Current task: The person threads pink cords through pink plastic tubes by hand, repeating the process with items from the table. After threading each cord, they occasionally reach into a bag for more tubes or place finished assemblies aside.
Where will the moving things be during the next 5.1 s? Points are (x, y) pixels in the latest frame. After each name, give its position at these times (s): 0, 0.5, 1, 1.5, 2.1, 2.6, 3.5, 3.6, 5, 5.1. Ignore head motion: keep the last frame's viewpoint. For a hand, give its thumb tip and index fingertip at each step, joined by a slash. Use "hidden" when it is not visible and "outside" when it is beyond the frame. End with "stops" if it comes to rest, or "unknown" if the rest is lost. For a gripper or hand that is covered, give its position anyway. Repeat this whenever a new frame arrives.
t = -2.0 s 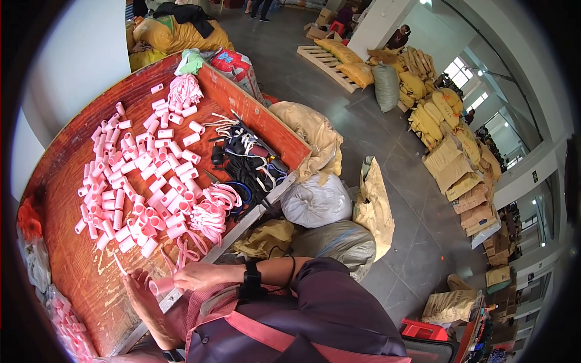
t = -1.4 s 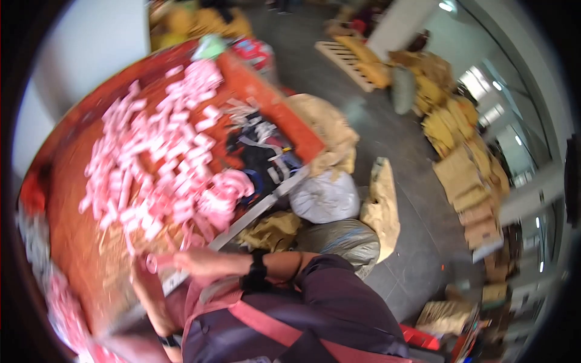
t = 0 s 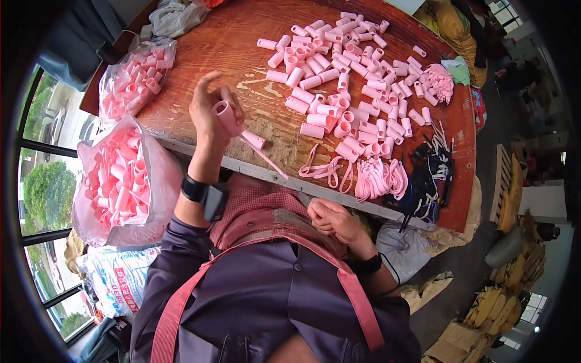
pink plastic tube: (253, 139) (253, 139) (259, 137) (286, 141) (317, 160) (338, 166) (322, 142) (317, 143) (245, 104) (269, 118)
pink cord loop: hidden hidden hidden hidden hidden hidden (278, 125) (275, 120) (269, 145) (281, 155)
left hand: (226, 84)/(243, 81) (119, 127)/(106, 124) (258, 145)/(256, 127) (278, 120)/(296, 125) (315, 160)/(323, 153) (305, 146)/(304, 133) (272, 140)/(276, 148) (274, 135)/(278, 143) (226, 61)/(247, 63) (239, 65)/(260, 69)
right hand: (309, 202)/(308, 217) (317, 177)/(308, 191) (322, 188)/(310, 198) (312, 193)/(303, 204) (316, 187)/(309, 196) (323, 174)/(312, 182) (308, 152)/(305, 145) (310, 155)/(306, 147) (316, 191)/(316, 207) (317, 190)/(316, 205)

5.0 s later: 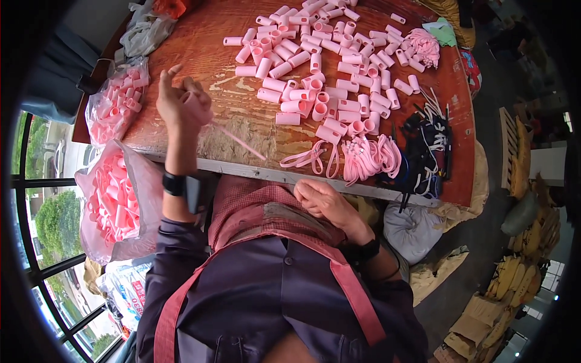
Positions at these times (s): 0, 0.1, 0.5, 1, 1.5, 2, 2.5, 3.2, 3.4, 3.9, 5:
pink plastic tube: (197, 110) (217, 118) hidden hidden hidden hidden hidden hidden hidden hidden hidden
pink plastic tube: hidden hidden hidden hidden hidden hidden (237, 107) (274, 153) (269, 147) (291, 147) (305, 156)
pink cord loop: (240, 142) (251, 150) hidden hidden hidden hidden hidden hidden hidden hidden hidden
thin metal threading hook: hidden hidden hidden hidden hidden hidden hidden (299, 181) (309, 170) (314, 172) (315, 177)
heap of pink plastic tubes: (313, 73) (313, 73) (313, 73) (313, 73) (312, 79) (286, 117) (288, 118) (292, 104) stops
left hand: (182, 71)/(203, 67) (192, 72)/(215, 70) (92, 158)/(90, 158) (239, 56)/(228, 48) (279, 46)/(272, 39) (254, 88)/(243, 77) (238, 117)/(240, 103) (277, 148)/(282, 137) (265, 136)/(278, 130) (296, 148)/(298, 142) (307, 152)/(313, 146)
right hand: (293, 182)/(296, 198) (292, 180)/(295, 197) (311, 145)/(308, 154) (386, 54)/(383, 50) (355, 48)/(354, 47) (278, 68)/(275, 68) (269, 96)/(268, 96) (291, 152)/(279, 153) (298, 163)/(290, 164) (316, 181)/(305, 189) (313, 183)/(308, 194)

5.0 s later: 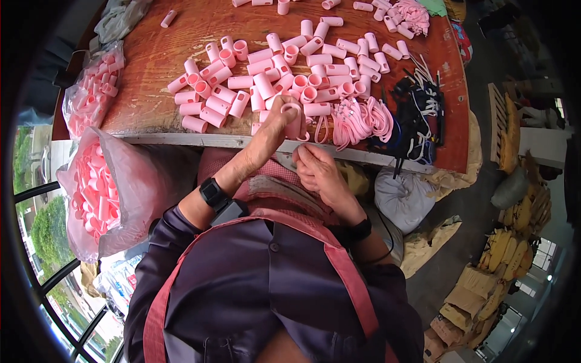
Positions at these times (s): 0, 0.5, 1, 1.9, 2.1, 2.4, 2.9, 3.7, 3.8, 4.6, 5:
pink plastic tube: (291, 120) (299, 125) (318, 112) (299, 81) (291, 81) (290, 79) (277, 98) (255, 131) (256, 130) hidden hidden
pink cord loop: hidden hidden hidden (281, 93) (274, 96) hidden hidden (238, 78) (241, 75) hidden hidden
left hand: (293, 115)/(299, 110) (279, 124)/(281, 106) (298, 108)/(291, 102) (272, 101)/(281, 80) (268, 107)/(277, 85) (268, 105)/(269, 90) (240, 96)/(248, 98) (242, 92)/(257, 97) (235, 85)/(253, 87) (98, 132)/(86, 119) (260, 90)/(276, 76)
right hand: (301, 148)/(296, 161) (304, 137)/(295, 147) (319, 125)/(308, 136) (291, 106)/(297, 108) (284, 107)/(292, 110) (281, 95)/(286, 100) (295, 116)/(292, 113) (266, 147)/(268, 164) (268, 147)/(271, 165) (321, 107)/(311, 119) (308, 129)/(301, 141)

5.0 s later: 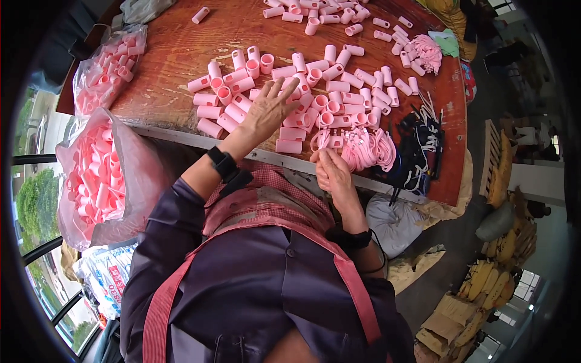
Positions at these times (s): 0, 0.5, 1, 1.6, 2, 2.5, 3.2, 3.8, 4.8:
pink plastic tube: hidden (269, 108) (280, 116) (294, 118) (311, 131) (352, 140) (355, 117) (356, 115) (260, 144)
pink cord loop: hidden hidden hidden hidden (327, 144) (324, 151) (329, 135) (277, 120) (241, 101)
thin metal threading hook: hidden (295, 155) (298, 158) (302, 162) (316, 158) hidden hidden hidden hidden
left hand: (279, 106)/(296, 95) (263, 95)/(275, 98) (271, 93)/(292, 100) (291, 101)/(299, 103) (314, 131)/(314, 125) (328, 133)/(316, 125) (329, 135)/(322, 130) (284, 102)/(292, 105) (242, 109)/(258, 113)
right hand: (323, 152)/(313, 162) (301, 163)/(294, 175) unknown

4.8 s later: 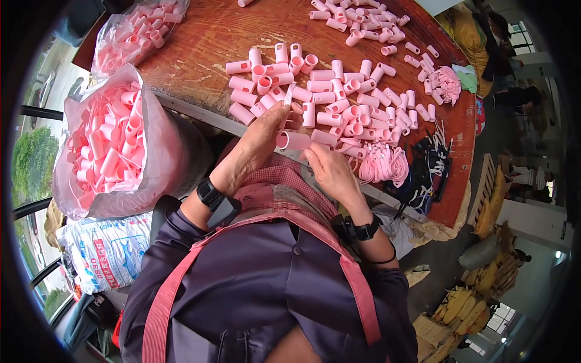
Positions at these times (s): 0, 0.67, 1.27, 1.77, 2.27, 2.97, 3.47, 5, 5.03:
pink plastic tube: (293, 141) (238, 81) hidden hidden hidden hidden hidden hidden hidden
pink plastic tube: hidden hidden hidden hidden hidden hidden (251, 80) (341, 132) (341, 133)
pink cord loop: (289, 95) (269, 125) hidden hidden hidden hidden hidden hidden hidden
left hand: (285, 103)/(299, 110) (224, 52)/(239, 47) (134, 141)/(119, 118) (104, 147)/(94, 118) (114, 160)/(105, 127) (264, 87)/(246, 67) (261, 85)/(253, 65) (345, 120)/(353, 120) (346, 123)/(354, 122)
right hand: (306, 151)/(310, 154) (326, 168)/(332, 186) (322, 133)/(319, 152) unknown

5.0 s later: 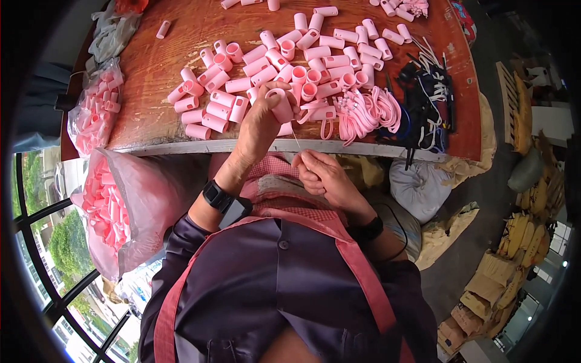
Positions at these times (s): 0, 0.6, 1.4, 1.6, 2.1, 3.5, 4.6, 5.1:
pink plastic tube: (280, 105) (353, 111) (321, 57) (272, 103) (250, 135) hidden hidden hidden
pink plastic tube: hidden hidden hidden hidden hidden (208, 91) (255, 101) (285, 108)
pink cord loop: (310, 111) (301, 107) (290, 102) (235, 86) (220, 94) hidden hidden hidden
thin metal threading hook: (298, 144) (350, 137) (321, 85) hidden hidden hidden (282, 146) (298, 136)
left hand: (276, 93)/(292, 86) (318, 107)/(314, 96) (280, 119)/(286, 123) (242, 103)/(259, 107) (230, 103)/(245, 100) (196, 88)/(200, 80) (246, 88)/(256, 80) (284, 106)/(293, 93)
right hand: (308, 153)/(299, 166) (354, 129)/(340, 137) (302, 86)/(300, 89) (288, 111)/(289, 112) (260, 154)/(267, 169) (272, 142)/(269, 159) (292, 150)/(288, 166) (304, 145)/(298, 160)

